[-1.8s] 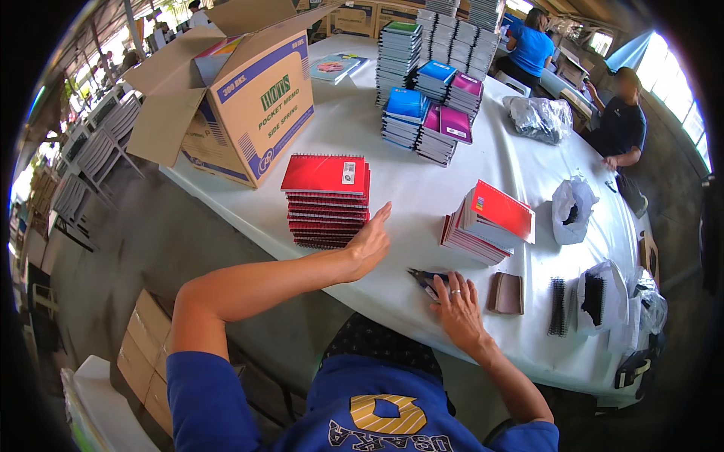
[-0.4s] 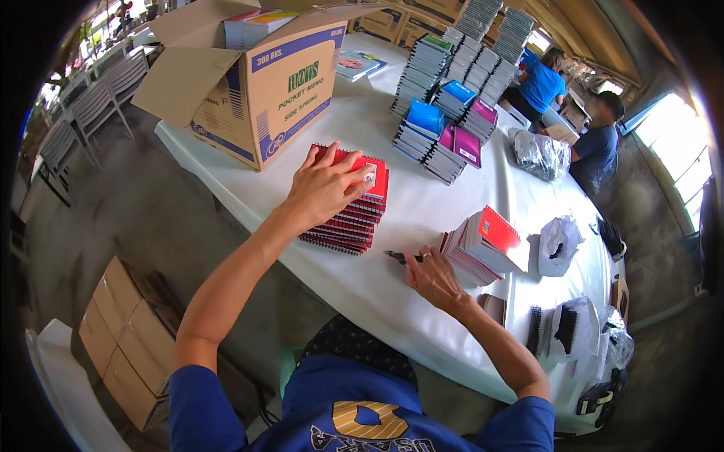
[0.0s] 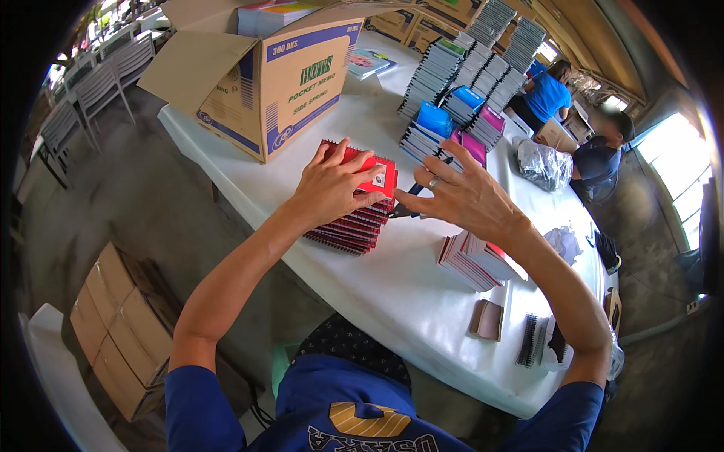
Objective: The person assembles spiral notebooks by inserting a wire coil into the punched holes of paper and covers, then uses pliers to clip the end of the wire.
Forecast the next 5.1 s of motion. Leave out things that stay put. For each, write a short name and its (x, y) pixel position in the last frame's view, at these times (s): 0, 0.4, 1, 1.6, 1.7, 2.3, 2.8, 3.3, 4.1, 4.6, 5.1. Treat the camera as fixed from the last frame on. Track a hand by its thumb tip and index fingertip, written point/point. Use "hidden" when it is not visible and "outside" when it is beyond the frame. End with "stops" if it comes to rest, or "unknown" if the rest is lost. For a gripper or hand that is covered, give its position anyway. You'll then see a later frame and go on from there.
dark-handled pliers: (408, 207) (408, 207) (411, 213) (408, 219) (406, 223) (402, 227) (401, 222) (397, 229) stops
right hand: (429, 202)/(409, 188) (416, 215)/(406, 198) (420, 225)/(421, 206) (420, 223)/(412, 209) (432, 233)/(427, 212) (419, 247)/(424, 219) (411, 228)/(395, 220) (412, 235)/(403, 228) (411, 229)/(399, 220) stops

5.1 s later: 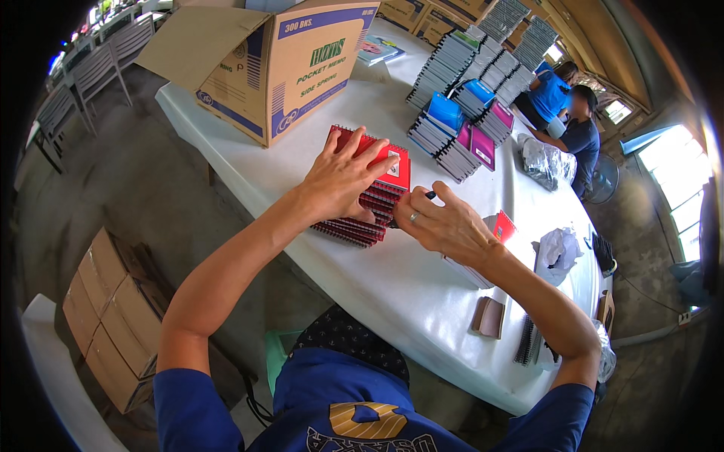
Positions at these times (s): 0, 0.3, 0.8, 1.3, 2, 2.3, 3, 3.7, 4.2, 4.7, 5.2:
dark-handled pliers: (404, 218) (402, 218) (404, 223) (405, 236) (402, 237) (405, 230) (398, 233) (399, 241) (400, 241) (396, 241) (393, 242)
right hand: (420, 218)/(413, 211) (416, 227)/(413, 219) (418, 225)/(404, 217) (417, 244)/(413, 217) (418, 248)/(419, 234) (414, 236)/(406, 232) (407, 241)/(404, 237) (409, 249)/(394, 241) (410, 252)/(397, 244) (405, 255)/(393, 246) (399, 253)/(390, 247)

